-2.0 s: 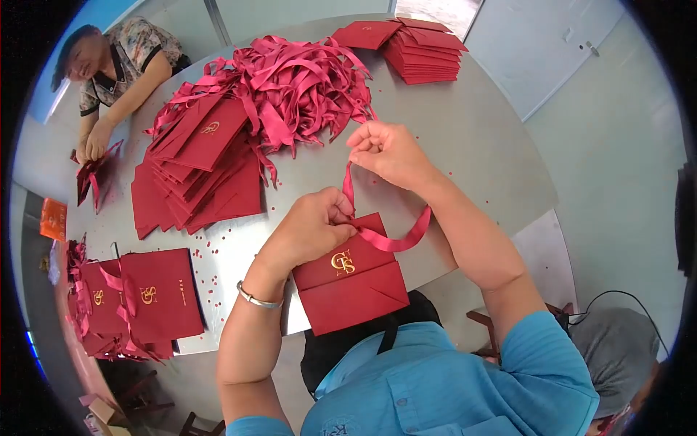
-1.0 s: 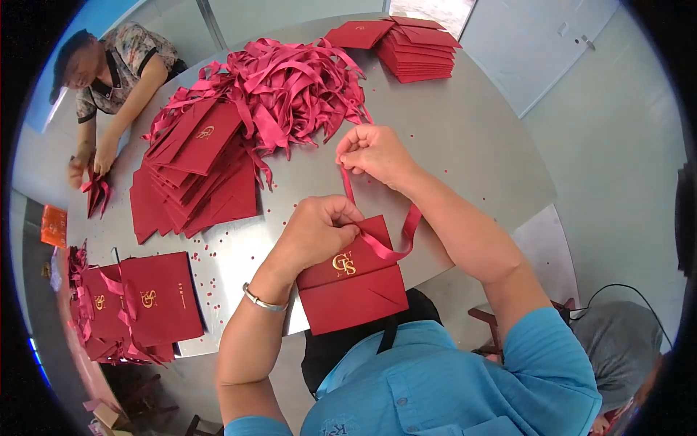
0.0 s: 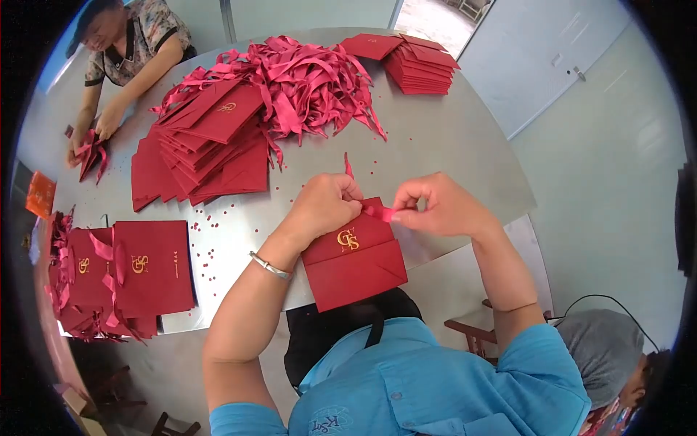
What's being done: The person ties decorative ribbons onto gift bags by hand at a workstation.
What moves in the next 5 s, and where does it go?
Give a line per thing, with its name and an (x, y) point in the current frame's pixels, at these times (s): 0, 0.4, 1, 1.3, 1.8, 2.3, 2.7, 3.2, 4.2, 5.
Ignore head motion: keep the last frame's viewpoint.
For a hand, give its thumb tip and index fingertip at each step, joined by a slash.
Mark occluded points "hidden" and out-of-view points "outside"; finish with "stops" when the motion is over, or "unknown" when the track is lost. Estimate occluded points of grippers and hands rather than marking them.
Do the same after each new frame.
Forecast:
small red gift bag with gold logo: (353, 257) (352, 257) (352, 255) (353, 255) (354, 255) (352, 255) (350, 248) (345, 244) (340, 232) (354, 226)
pink satin ribbon: (390, 215) (401, 195) (400, 180) (401, 179) (395, 199) (397, 217) (358, 199) (340, 183) (325, 183) (337, 164)
left hand: (354, 205)/(353, 203) (353, 203)/(351, 201) (353, 204)/(353, 201) (353, 204)/(353, 201) (353, 202)/(352, 199) (351, 202)/(350, 200) (334, 192)/(341, 179) (305, 197)/(314, 190) (308, 192)/(317, 174) (319, 192)/(320, 194)
right hand: (398, 222)/(402, 216) (428, 189)/(414, 183) (446, 153)/(437, 135) (449, 137)/(429, 132) (436, 129)/(405, 125) (400, 149)/(384, 151) (360, 183)/(352, 181) (354, 194)/(347, 186) (339, 187)/(334, 184) (349, 182)/(349, 179)

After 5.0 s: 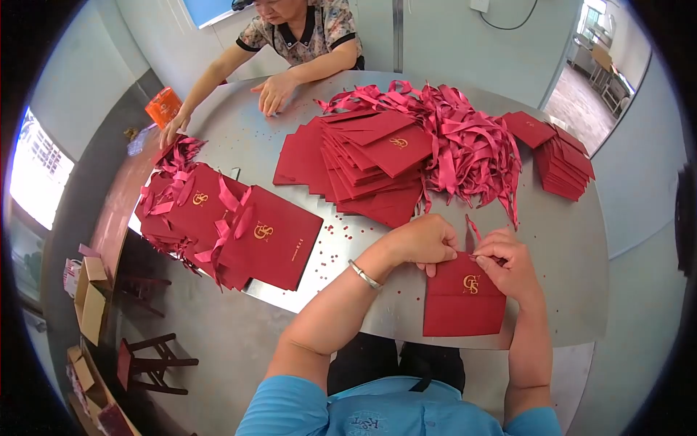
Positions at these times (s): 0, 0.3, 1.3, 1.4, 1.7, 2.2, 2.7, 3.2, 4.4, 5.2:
left hand: (452, 255)/(451, 257) (458, 256)/(457, 259) (454, 251)/(465, 241) (455, 252)/(465, 242) (457, 255)/(468, 243) (460, 260)/(469, 244) (461, 259)/(471, 244) (457, 260)/(460, 257) (451, 259)/(456, 259) (454, 261)/(455, 263)
right hand: (479, 259)/(480, 257) (482, 257)/(482, 255) (488, 252)/(489, 253) (488, 252)/(488, 253) (490, 253)/(489, 254) (487, 255)/(488, 254) (490, 255)/(490, 256) (485, 256)/(486, 255) (472, 263)/(472, 263) (471, 268)/(473, 271)

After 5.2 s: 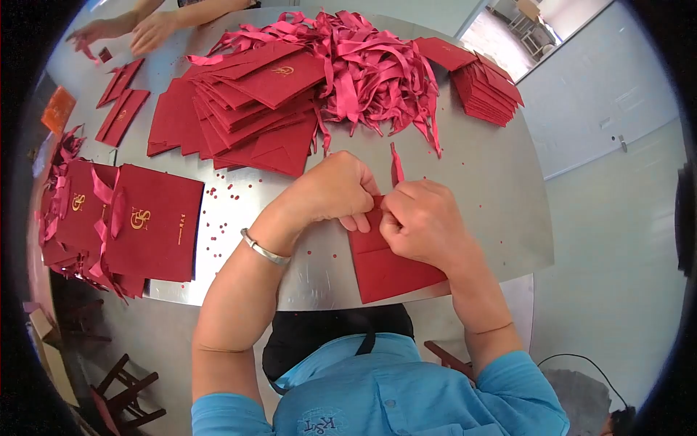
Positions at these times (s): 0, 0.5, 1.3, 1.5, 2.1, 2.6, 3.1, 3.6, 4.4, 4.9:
small red gift bag with gold logo: (399, 247) (396, 252) (414, 259) (419, 263) (419, 269) (416, 261) (428, 264) (421, 264) (413, 272) (415, 278)
pink satin ribbon: (397, 174) (397, 169) (434, 226) (432, 243) (421, 262) (419, 255) (414, 231) (417, 227) (411, 232) (402, 223)
left hand: (371, 203)/(372, 205) (371, 206)/(370, 206) (390, 223)/(397, 209) (394, 231)/(403, 217) (390, 244)/(403, 238) (381, 234)/(397, 231) (392, 239)/(407, 230) (389, 238)/(394, 216) (375, 229)/(370, 223) (379, 227)/(376, 221)
right hand: (395, 210)/(398, 213) (381, 208)/(384, 207) (406, 201)/(387, 192) (408, 210)/(384, 201) (397, 228)/(374, 208) (397, 216)/(380, 199) (397, 184)/(392, 173) (419, 149)/(420, 144) (435, 218)/(441, 218) (407, 241)/(412, 232)

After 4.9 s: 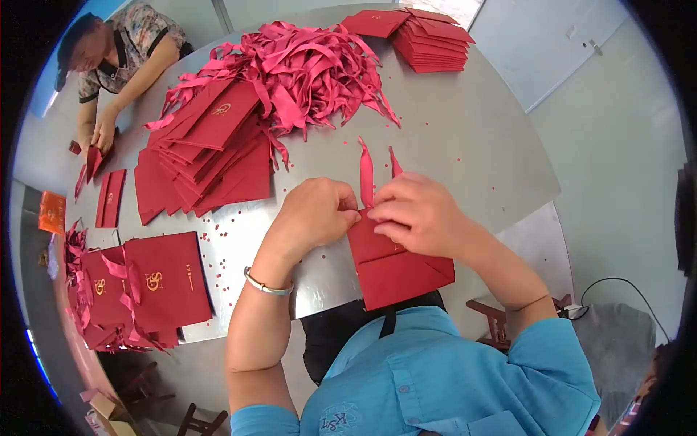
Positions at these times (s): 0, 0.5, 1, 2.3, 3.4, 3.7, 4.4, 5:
pink satin ribbon: (371, 207) (372, 201) (375, 203) (402, 216) (404, 213) (403, 206) (396, 211) (396, 215)
left hand: (352, 218)/(348, 213) (359, 214)/(357, 207) (360, 214)/(357, 207) (400, 229)/(397, 207) (387, 215)/(365, 206) (406, 242)/(401, 238) (405, 249)/(403, 244) (408, 265)/(416, 248)
right hand: (380, 224)/(380, 214) (384, 219)/(384, 214) (388, 213)/(390, 211) (414, 187)/(424, 189) (389, 149)/(398, 140) (374, 152)/(377, 143) (367, 152)/(369, 148) (381, 159)/(378, 146)

